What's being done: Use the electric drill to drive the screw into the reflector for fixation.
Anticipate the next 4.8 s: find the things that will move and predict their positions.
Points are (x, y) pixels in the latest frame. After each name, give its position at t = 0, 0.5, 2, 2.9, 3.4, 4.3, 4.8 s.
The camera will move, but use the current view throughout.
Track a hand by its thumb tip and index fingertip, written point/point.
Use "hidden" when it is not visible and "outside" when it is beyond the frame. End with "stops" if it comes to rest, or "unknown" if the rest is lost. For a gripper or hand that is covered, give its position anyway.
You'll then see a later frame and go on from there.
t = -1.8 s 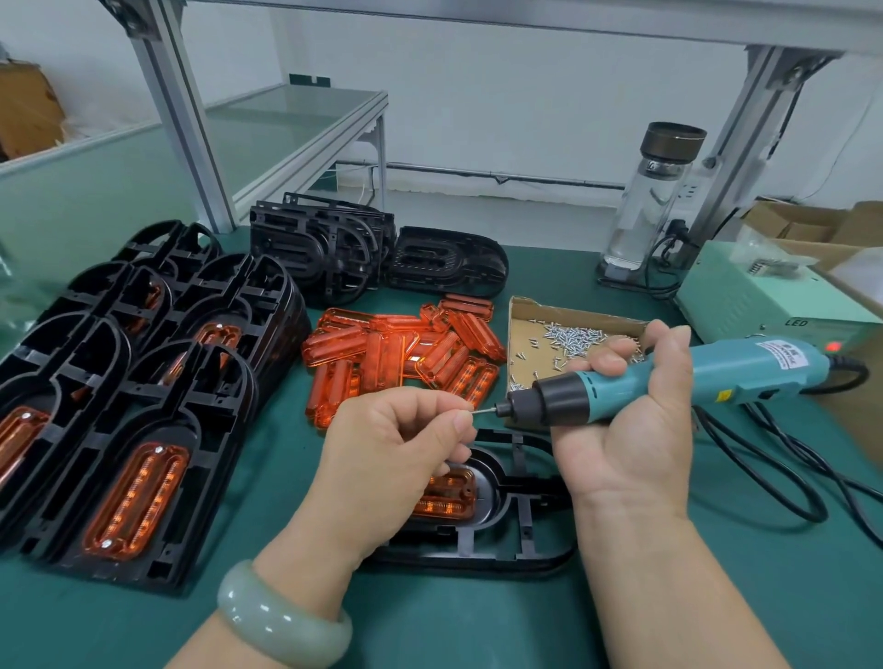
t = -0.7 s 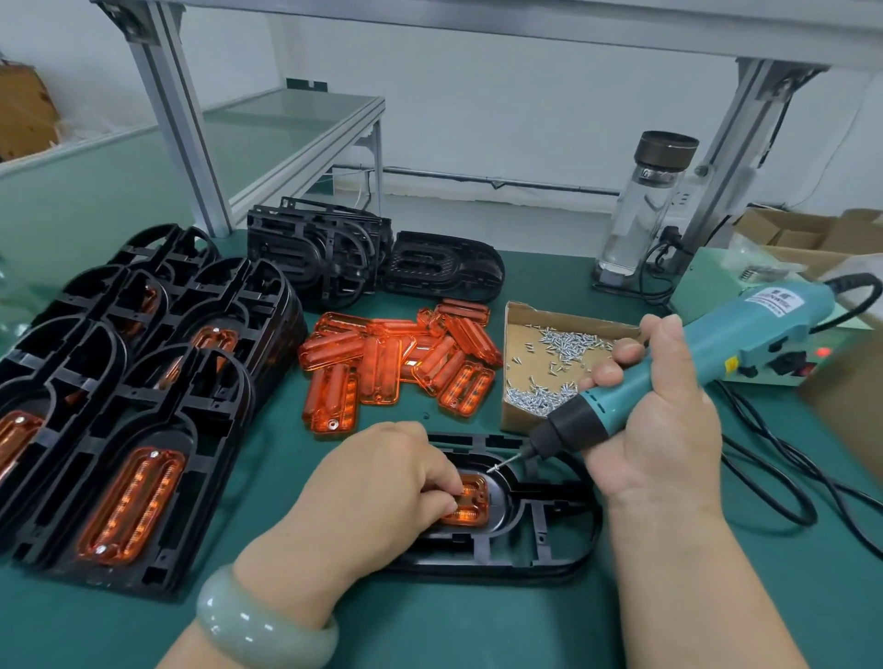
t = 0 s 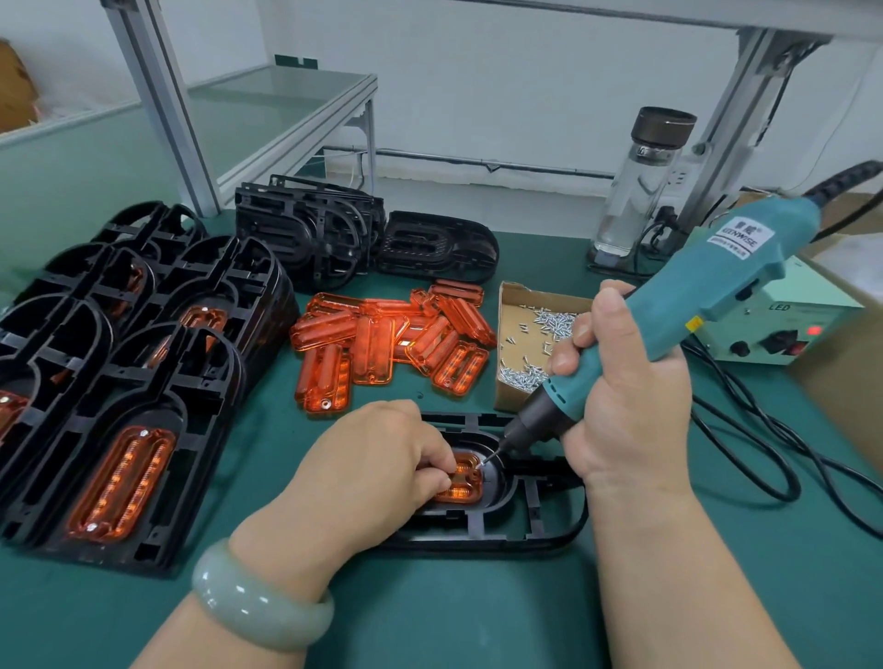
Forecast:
teal electric screwdriver: (660, 320) (647, 315) (617, 299) (632, 299) (633, 299) (664, 340) (665, 342)
left hand: (459, 464)/(468, 454) (458, 464)/(469, 453) (460, 463)/(468, 449) (460, 465)/(464, 457) (459, 463)/(467, 452) (453, 450)/(471, 442) (512, 374)/(531, 363)
right hand: (599, 291)/(602, 295) (583, 295)/(585, 288) (537, 313)/(547, 294) (546, 308)/(552, 289) (555, 302)/(557, 286) (649, 294)/(625, 292) (658, 295)/(632, 298)

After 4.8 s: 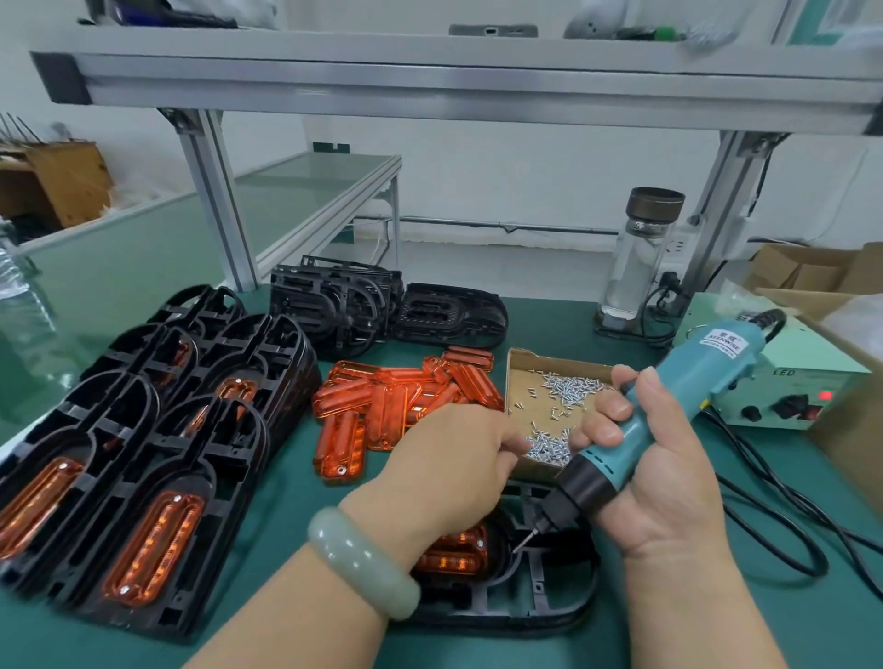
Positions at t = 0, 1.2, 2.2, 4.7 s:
teal electric screwdriver: (654, 414) (660, 422) (654, 423) (631, 431)
left hand: (514, 442)/(533, 430) (551, 439)/(539, 434) (561, 420)/(564, 427) (447, 456)/(447, 424)
right hand: (642, 370)/(621, 372) (664, 364)/(635, 368) (658, 367)/(627, 370) (673, 388)/(641, 377)

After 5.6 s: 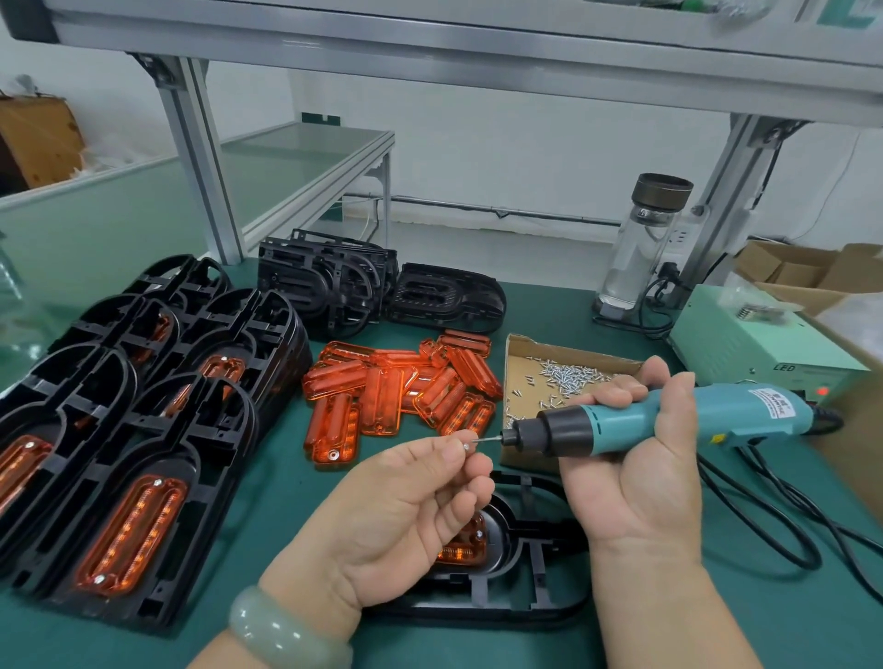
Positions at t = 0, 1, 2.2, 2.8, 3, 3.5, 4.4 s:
teal electric screwdriver: (660, 421) (665, 417) (666, 421) (653, 424) (664, 423) (670, 423) (679, 418)
black plastic base with orange reflector: (483, 549) (483, 549) (483, 549) (483, 549) (483, 549) (483, 549) (526, 550)
small silver screw: hidden hidden hidden hidden hidden (479, 534) (530, 538)
small silver screw: (468, 444) (474, 446) (470, 443) (479, 448) (470, 447) (480, 445) (490, 488)
left hand: (464, 448)/(479, 442) (471, 441)/(485, 443) (473, 452)/(479, 446) (470, 453)/(478, 453) (467, 454)/(469, 437) (413, 495)/(403, 481) (484, 551)/(480, 491)

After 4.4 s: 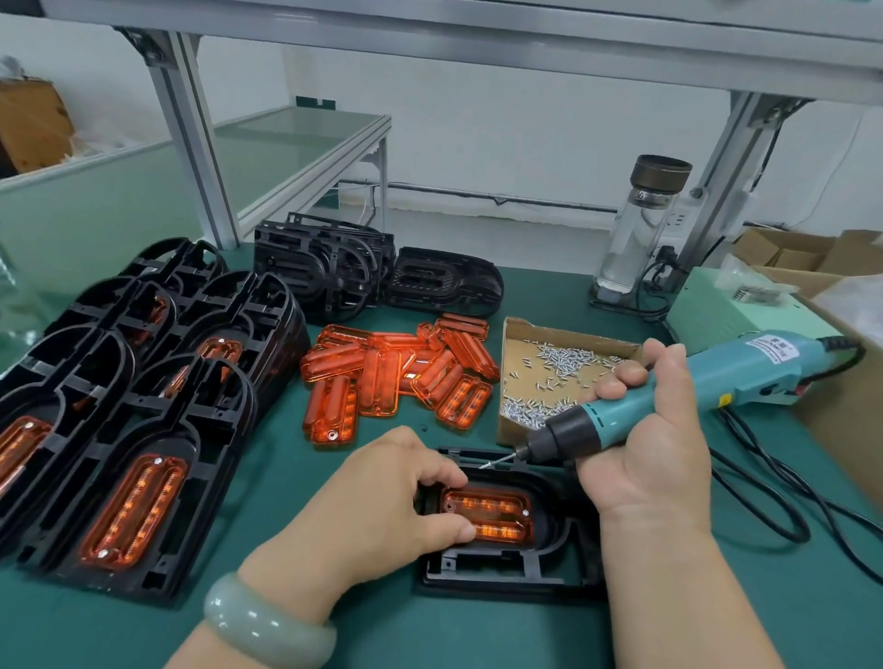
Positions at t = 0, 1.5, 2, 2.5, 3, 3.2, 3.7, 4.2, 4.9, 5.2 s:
teal electric screwdriver: (673, 395) (622, 369) (623, 365) (614, 356) (615, 353) (601, 349) (574, 329) (578, 336) (561, 325) (567, 326)
small silver screw: (487, 465) (454, 504) stops
left hand: (481, 526)/(477, 469) (474, 536)/(468, 477) (474, 536)/(468, 476) (474, 535)/(468, 476) (474, 535)/(468, 476) (474, 535)/(468, 476) (477, 537)/(463, 491) (470, 529)/(470, 477) stops
right hand: (667, 340)/(650, 350) (565, 344)/(564, 341) (560, 345)/(563, 337) (546, 347)/(549, 332) (543, 347)/(546, 330) (526, 351)/(522, 322) (494, 359)/(486, 318) (490, 353)/(489, 319) (469, 361)/(474, 317) (486, 359)/(483, 323)

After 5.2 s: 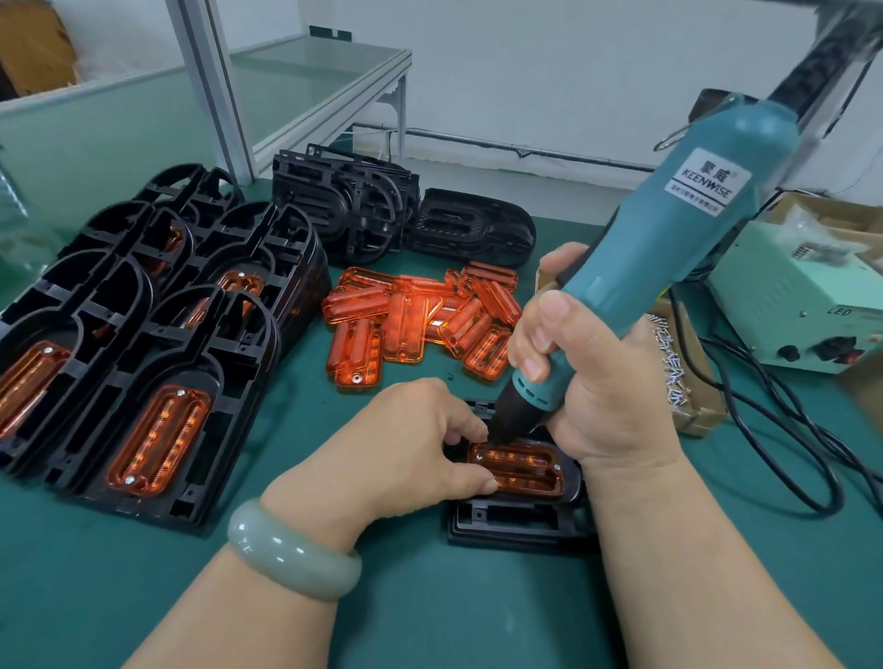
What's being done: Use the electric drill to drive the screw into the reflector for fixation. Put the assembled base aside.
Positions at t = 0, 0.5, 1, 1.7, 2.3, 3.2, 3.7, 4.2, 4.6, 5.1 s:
teal electric screwdriver: (637, 262) (641, 272) (640, 272) (645, 277) (747, 289) (791, 327) (751, 342) (717, 355) (726, 327) (720, 329)
black plastic base with orange reflector: (545, 481) (545, 481) (545, 481) (545, 481) (545, 481) (563, 499) (552, 465) (257, 208) (212, 230) (220, 226)
left hand: (506, 475)/(502, 424) (500, 482)/(494, 430) (501, 485)/(480, 443) (498, 486)/(485, 447) (501, 490)/(497, 436) (588, 576)/(592, 414) (555, 501)/(575, 426) (330, 239)/(257, 180) (291, 243)/(217, 206) (297, 252)/(217, 206)
right hand: (540, 297)/(536, 258) (531, 296)/(545, 259) (519, 305)/(545, 275) (549, 296)/(541, 259) (681, 268)/(643, 238) (785, 275)/(772, 256) unknown

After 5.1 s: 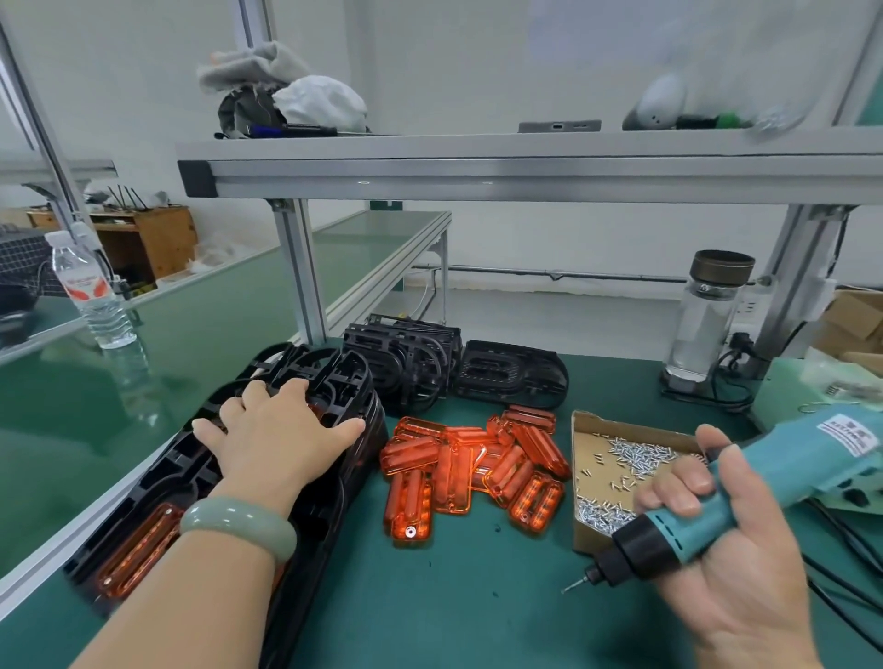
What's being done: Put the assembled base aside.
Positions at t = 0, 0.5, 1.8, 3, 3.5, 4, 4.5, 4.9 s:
teal electric screwdriver: (738, 491) (737, 488) (717, 486) (718, 488) (724, 489) (738, 490) (751, 498) (752, 496)
empty black plastic base: (509, 371) (509, 371) (509, 371) (521, 389) (536, 364) (516, 418) (526, 530) (525, 601)
left hand: (362, 415)/(304, 381) (363, 411)/(308, 368) (504, 400)/(506, 394) (505, 409)/(519, 409) (520, 369)/(527, 381) (491, 395)/(513, 401) (500, 459)/(526, 460) (515, 520)/(536, 518)
right hand: (717, 451)/(706, 437) (709, 447)/(693, 432) (688, 448)/(670, 434) (690, 449)/(675, 434) (690, 448)/(681, 435) (700, 443)/(693, 438) (738, 440)/(713, 430) (737, 440)/(714, 432)

